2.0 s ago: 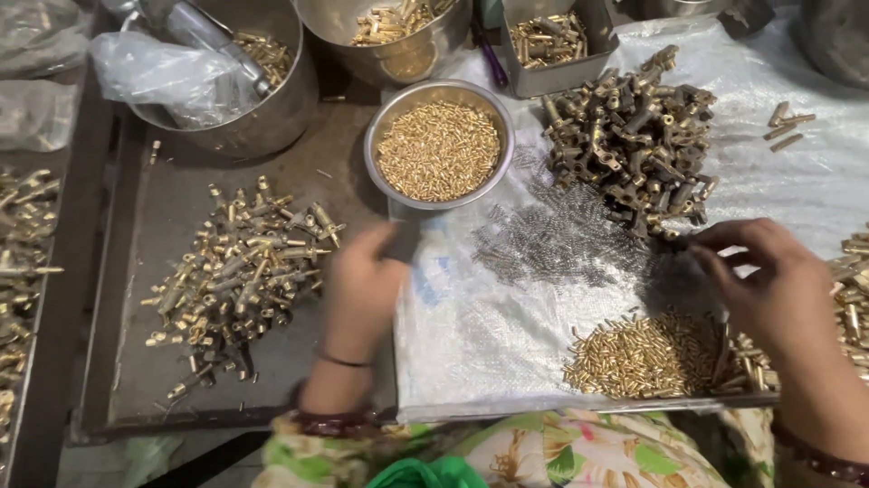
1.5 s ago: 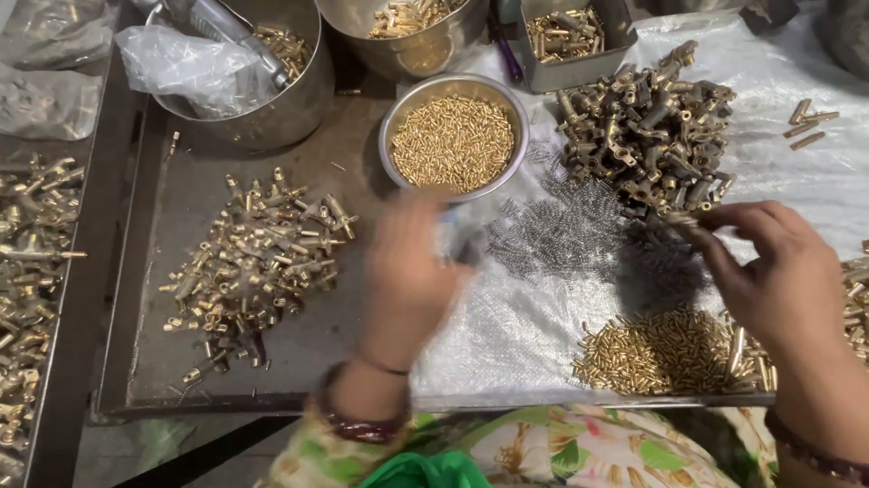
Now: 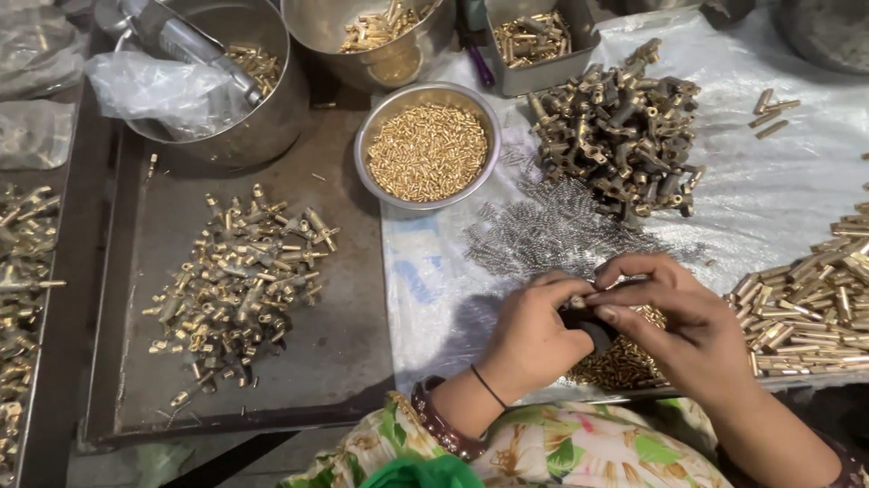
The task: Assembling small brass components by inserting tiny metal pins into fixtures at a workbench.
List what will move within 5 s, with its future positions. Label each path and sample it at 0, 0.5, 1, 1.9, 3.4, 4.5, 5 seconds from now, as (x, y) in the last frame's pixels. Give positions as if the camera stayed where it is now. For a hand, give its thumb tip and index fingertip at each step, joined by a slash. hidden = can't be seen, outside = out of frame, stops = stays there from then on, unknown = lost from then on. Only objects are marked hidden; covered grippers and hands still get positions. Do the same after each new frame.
cast brass valve body: (576, 302) (573, 303) (575, 304) (591, 312) (559, 312) hidden hidden
left hand: (587, 328)/(594, 291) (578, 327)/(602, 312) (577, 327)/(601, 313) (588, 337)/(596, 329) (553, 287)/(568, 306) (579, 318)/(593, 296) (571, 315)/(583, 290)

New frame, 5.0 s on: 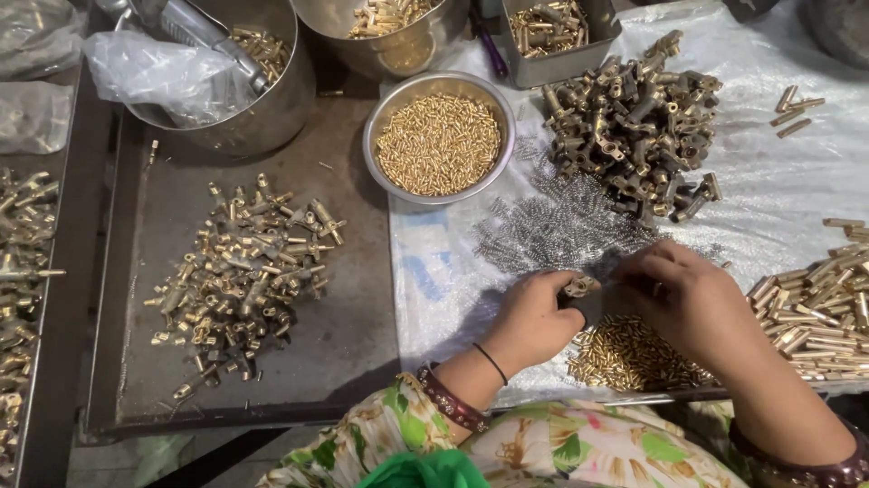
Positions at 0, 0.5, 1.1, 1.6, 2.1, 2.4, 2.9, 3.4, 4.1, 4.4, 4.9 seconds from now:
cast brass valve body: (581, 287) (586, 301) (578, 294) (588, 302) (596, 309) (577, 302) (558, 290) (561, 294) (556, 323) hidden hidden
cast brass valve body: (695, 201) (695, 201) (695, 201) (695, 201) (695, 201) (695, 201) (695, 201) (695, 201) (683, 196) (612, 254) (576, 283)
left hand: (578, 312)/(590, 288) (585, 325)/(591, 293) (581, 317)/(599, 297) (585, 327)/(595, 297) (588, 333)/(604, 317) (579, 283)/(594, 307) (558, 250)/(580, 286) (553, 265)/(573, 279) (582, 285)/(587, 315) (577, 302)/(589, 275) (572, 304)/(579, 276)
right hand: (625, 297)/(621, 276) (615, 305)/(609, 285) (716, 192)/(729, 183) (632, 284)/(623, 268) (629, 296)/(619, 281) (622, 302)/(616, 283) (588, 341)/(578, 317) (593, 298)/(593, 280) (693, 197)/(702, 178) (651, 248)/(653, 219) (616, 296)/(616, 268)

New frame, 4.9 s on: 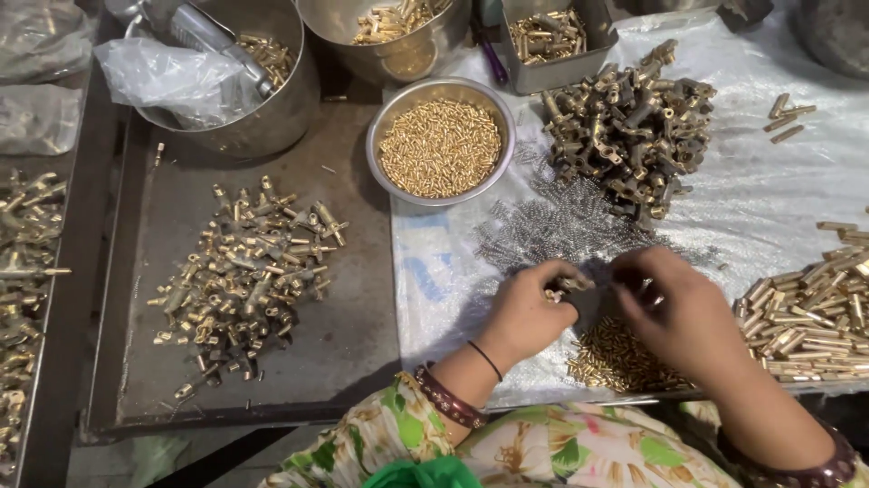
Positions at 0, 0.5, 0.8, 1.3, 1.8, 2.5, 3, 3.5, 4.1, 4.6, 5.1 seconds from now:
cast brass valve body: (576, 282) (587, 287) (579, 288) (591, 299) (590, 300) (563, 296) (565, 294) (572, 314) hidden hidden hidden
cast brass valve body: hidden hidden hidden hidden hidden hidden hidden hidden (652, 215) (570, 265) (590, 275)
left hand: (572, 302)/(579, 275) (588, 311)/(598, 285) (582, 305)/(590, 282) (592, 323)/(593, 294) (594, 324)/(597, 304) (568, 276)/(588, 276) (569, 258)/(584, 293) (581, 281)/(597, 296) (578, 302)/(588, 291) (582, 291)/(593, 266) (583, 300)/(593, 271)
right hand: (616, 294)/(616, 267) (672, 265)/(677, 243) (825, 214)/(830, 217) (633, 278)/(623, 262) (626, 296)/(625, 275) (627, 333)/(608, 305) (614, 307)/(611, 288) (605, 308)/(609, 289) (663, 222)/(673, 206) (619, 273)/(622, 257) (632, 272)/(628, 249)

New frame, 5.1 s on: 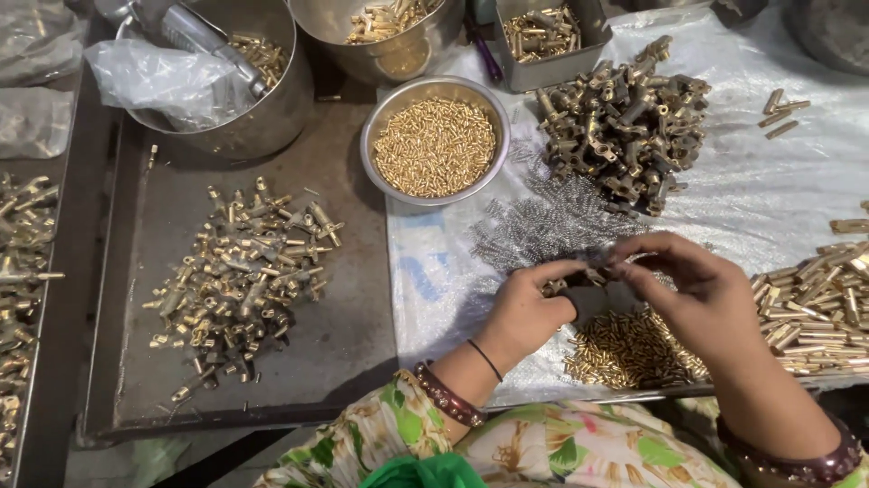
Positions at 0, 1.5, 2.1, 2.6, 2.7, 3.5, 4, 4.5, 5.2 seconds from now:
cast brass valve body: (589, 277) (593, 298) (592, 306) (598, 308) (599, 310) (561, 285) (568, 297) (574, 296) hidden
short brass rod: hidden (610, 280) (608, 294) (609, 298) (610, 298) hidden hidden hidden hidden
left hand: (582, 301)/(592, 272) (586, 322)/(595, 288) (594, 329)/(601, 295) (589, 333)/(603, 323) (593, 332)/(607, 326) (556, 252)/(578, 285) (566, 266)/(584, 270) (568, 264)/(591, 289) (313, 253)/(290, 215)
right hand: (631, 273)/(627, 250) (635, 281)/(617, 266) (627, 295)/(616, 275) (628, 300)/(608, 285) (626, 303)/(606, 286) (625, 331)/(608, 305) (595, 303)/(599, 285) (607, 307)/(616, 294) (646, 276)/(649, 257)

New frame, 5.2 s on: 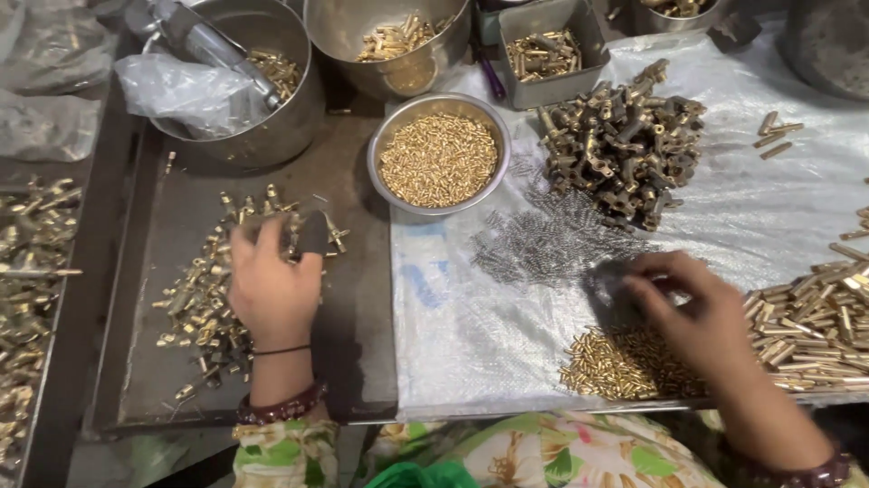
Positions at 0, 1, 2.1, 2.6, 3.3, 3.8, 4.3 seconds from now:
cast brass valve body: hidden (558, 268) (585, 290) (568, 283) (591, 310) (605, 325) (568, 316)
short brass rod: hidden hidden hidden hidden (649, 298) (616, 318) hidden
left hand: (315, 257)/(294, 220) (566, 292)/(569, 259) (592, 320)/(608, 300) (568, 312)/(592, 288) (595, 337)/(605, 317) (600, 354)/(608, 335) (584, 285)/(596, 306)
right hand: (635, 282)/(638, 264) (600, 322)/(596, 307) (689, 271)/(693, 253) (752, 310)/(757, 283) (676, 299)/(680, 281) (634, 314)/(620, 301) (630, 321)/(632, 301)

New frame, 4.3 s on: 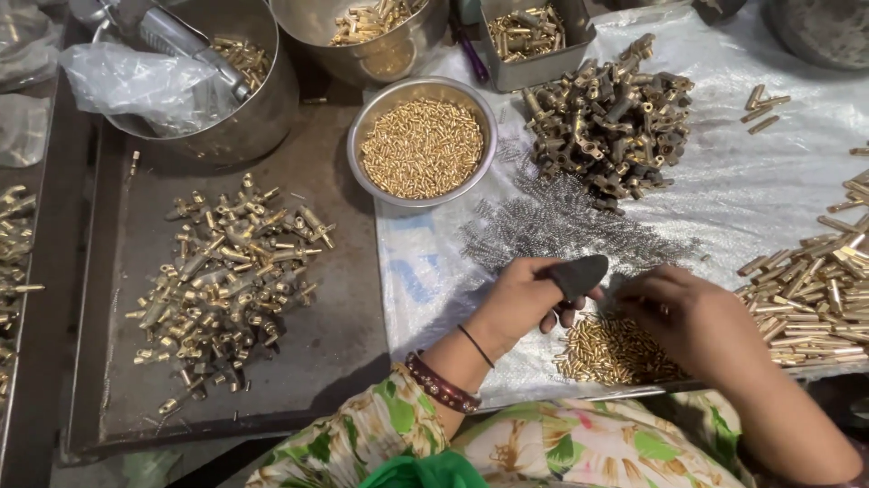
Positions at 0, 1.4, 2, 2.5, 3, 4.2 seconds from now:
cast brass valve body: hidden hidden (577, 248) (542, 265) (552, 269) (573, 279)
left hand: (583, 274)/(596, 296) (580, 266)/(590, 295) (576, 293)/(573, 249) (563, 272)/(568, 250) (576, 283)/(582, 275) (574, 305)/(589, 282)
right hand: (629, 309)/(630, 288) (625, 254)/(628, 239) (619, 225)/(627, 207) (630, 291)/(620, 266) (638, 277)/(635, 254) (651, 213)/(661, 198)

